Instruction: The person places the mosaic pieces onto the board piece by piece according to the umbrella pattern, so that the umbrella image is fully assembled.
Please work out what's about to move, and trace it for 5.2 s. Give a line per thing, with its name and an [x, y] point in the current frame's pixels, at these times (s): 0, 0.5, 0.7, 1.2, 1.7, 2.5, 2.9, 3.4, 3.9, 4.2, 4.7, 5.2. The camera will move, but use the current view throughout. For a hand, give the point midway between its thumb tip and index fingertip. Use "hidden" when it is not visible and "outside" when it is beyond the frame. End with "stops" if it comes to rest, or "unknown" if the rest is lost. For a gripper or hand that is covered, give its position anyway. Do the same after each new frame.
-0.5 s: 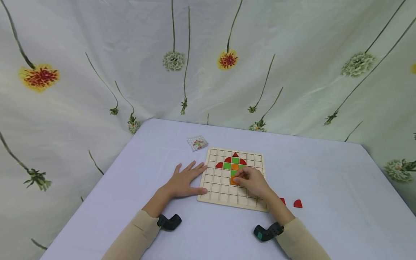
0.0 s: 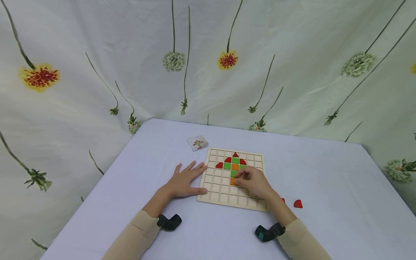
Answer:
red quarter-circle mosaic tile: [298, 204] [298, 204] [298, 204] [298, 204] [298, 204] [301, 203] [297, 201] [275, 191] [252, 187] [246, 185] [238, 185] [235, 185]
right hand: [226, 179] [240, 178] [248, 179] [268, 186] [285, 193] [291, 203] [287, 197] [267, 188] [245, 184] [235, 181] [228, 181] [224, 181]

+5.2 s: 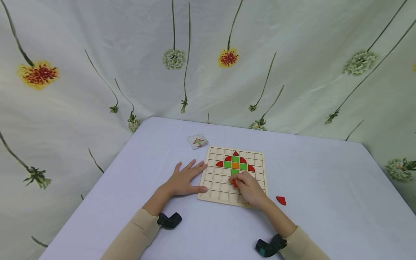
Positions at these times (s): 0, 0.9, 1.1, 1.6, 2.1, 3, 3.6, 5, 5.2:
right hand: [224, 180] [225, 182] [224, 183] [225, 183] [225, 183] [227, 184] [248, 184] [270, 199] [270, 198]

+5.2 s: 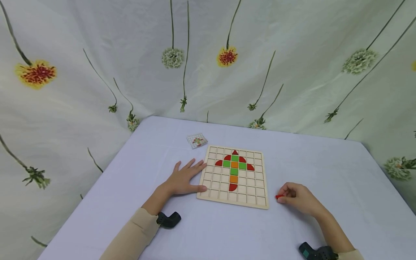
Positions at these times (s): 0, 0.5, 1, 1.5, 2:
red quarter-circle mosaic tile: [279, 196] [268, 190] [255, 184] [237, 183] [225, 185]
right hand: [269, 197] [259, 190] [246, 185] [228, 182] [216, 182]

